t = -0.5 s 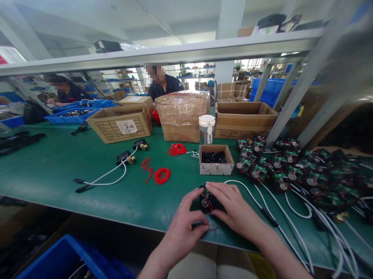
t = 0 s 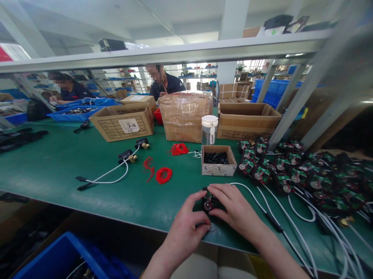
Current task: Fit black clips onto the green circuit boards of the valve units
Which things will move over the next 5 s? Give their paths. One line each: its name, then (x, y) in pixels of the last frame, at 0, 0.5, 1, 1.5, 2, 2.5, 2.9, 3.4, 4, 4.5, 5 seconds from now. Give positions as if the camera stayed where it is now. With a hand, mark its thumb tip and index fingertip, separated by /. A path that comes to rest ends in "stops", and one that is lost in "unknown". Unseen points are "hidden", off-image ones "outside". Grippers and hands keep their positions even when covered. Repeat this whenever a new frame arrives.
thin red rubber ring: (211, 228) (212, 228) (214, 221) (215, 200) (214, 193) (212, 191) stops
left hand: (205, 226)/(211, 230) (206, 228)/(213, 231) (208, 221)/(211, 223) (206, 201)/(210, 203) (204, 193)/(210, 196) (203, 191)/(206, 194) (202, 190)/(205, 193) (202, 192)/(203, 193) (203, 189)/(205, 188) (205, 189)/(210, 189) (205, 189)/(210, 190)
right hand: (214, 210)/(206, 190) (215, 206)/(210, 189) (218, 224)/(216, 224) (221, 199)/(221, 205) (221, 193)/(220, 198) (220, 191)/(220, 194) (218, 191)/(218, 194) (218, 190)/(217, 193) (226, 191)/(223, 194) (217, 191)/(217, 189) (218, 189)/(215, 191)

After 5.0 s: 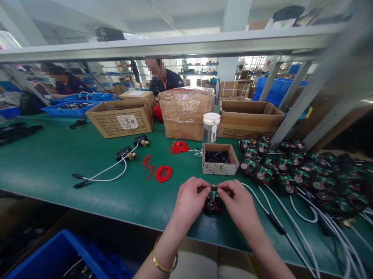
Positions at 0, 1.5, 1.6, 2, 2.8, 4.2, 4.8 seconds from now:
left hand: (207, 188)/(212, 190) (207, 190)/(211, 188) (207, 190)/(211, 188) (206, 193)/(211, 187) (207, 211)/(210, 187) stops
right hand: (221, 189)/(217, 190) (220, 189)/(218, 191) (221, 190)/(217, 190) (225, 199)/(217, 188) (223, 211)/(217, 189) (216, 157)/(216, 157) (216, 150)/(217, 152)

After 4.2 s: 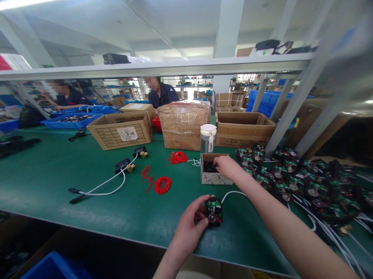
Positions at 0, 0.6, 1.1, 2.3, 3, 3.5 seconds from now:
small black clip: hidden (216, 161) (231, 205) (220, 211) (219, 209) hidden
right hand: (214, 166)/(214, 166) (213, 160)/(215, 162) (235, 206)/(228, 201) (221, 214)/(219, 215) (221, 210)/(220, 214) (238, 213)/(234, 203)

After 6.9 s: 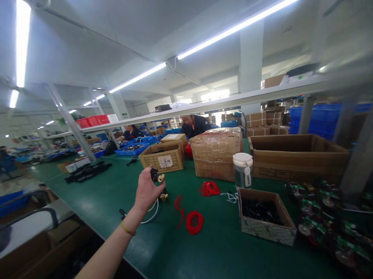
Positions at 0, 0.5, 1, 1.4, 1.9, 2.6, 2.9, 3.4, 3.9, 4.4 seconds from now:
valve unit with green circuit board and white cable: (156, 177) (97, 244) (235, 246) (262, 261) (249, 256) outside stops
left hand: (162, 180)/(154, 166) (137, 227)/(107, 200) (229, 243)/(229, 219) outside/(267, 244) outside/(244, 229) outside/(267, 258) outside/(244, 250) (195, 220)/(199, 217) (202, 221)/(202, 222) (197, 216)/(198, 218)

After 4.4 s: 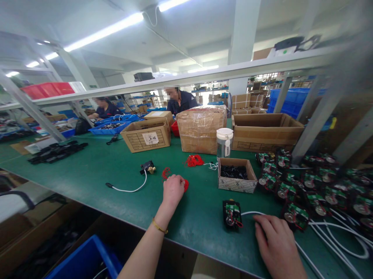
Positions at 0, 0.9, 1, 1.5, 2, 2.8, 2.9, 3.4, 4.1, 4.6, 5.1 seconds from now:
thin red rubber ring: hidden (174, 175) (174, 174) (221, 214) (234, 230) (229, 250) (229, 253) (225, 267) (224, 262) (223, 257) (227, 271)
left hand: (182, 181)/(183, 183) (176, 172)/(176, 173) (177, 171)/(177, 173) (221, 207)/(216, 209) (230, 222)/(226, 226) (217, 227)/(237, 241) (215, 224)/(241, 237) (206, 222)/(231, 215) (204, 221)/(228, 213) (201, 220)/(225, 211) (220, 228)/(247, 231)
right hand: (257, 223)/(253, 219) (257, 224)/(252, 221) (257, 224)/(252, 220) (239, 234)/(232, 217) (246, 228)/(239, 236) (232, 245)/(225, 253) (225, 269)/outside (255, 253)/(247, 250) (244, 244)/(249, 253) (243, 241)/(242, 241) (239, 257)/(230, 265)

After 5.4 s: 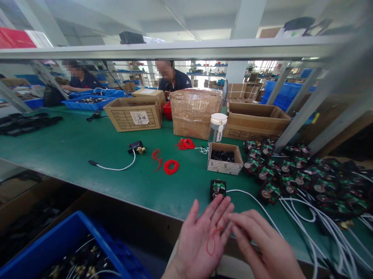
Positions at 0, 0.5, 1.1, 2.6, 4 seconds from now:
thin red rubber ring: (212, 241) (212, 239) (229, 227) (222, 212) hidden
left hand: (200, 200)/(223, 196) (195, 199)/(216, 191) (194, 200)/(209, 194) (219, 210)/(220, 213) (215, 207)/(222, 213)
right hand: (233, 230)/(222, 223) (215, 237)/(215, 244) (228, 216)/(230, 224) (226, 213)/(223, 216) (227, 199)/(222, 204)

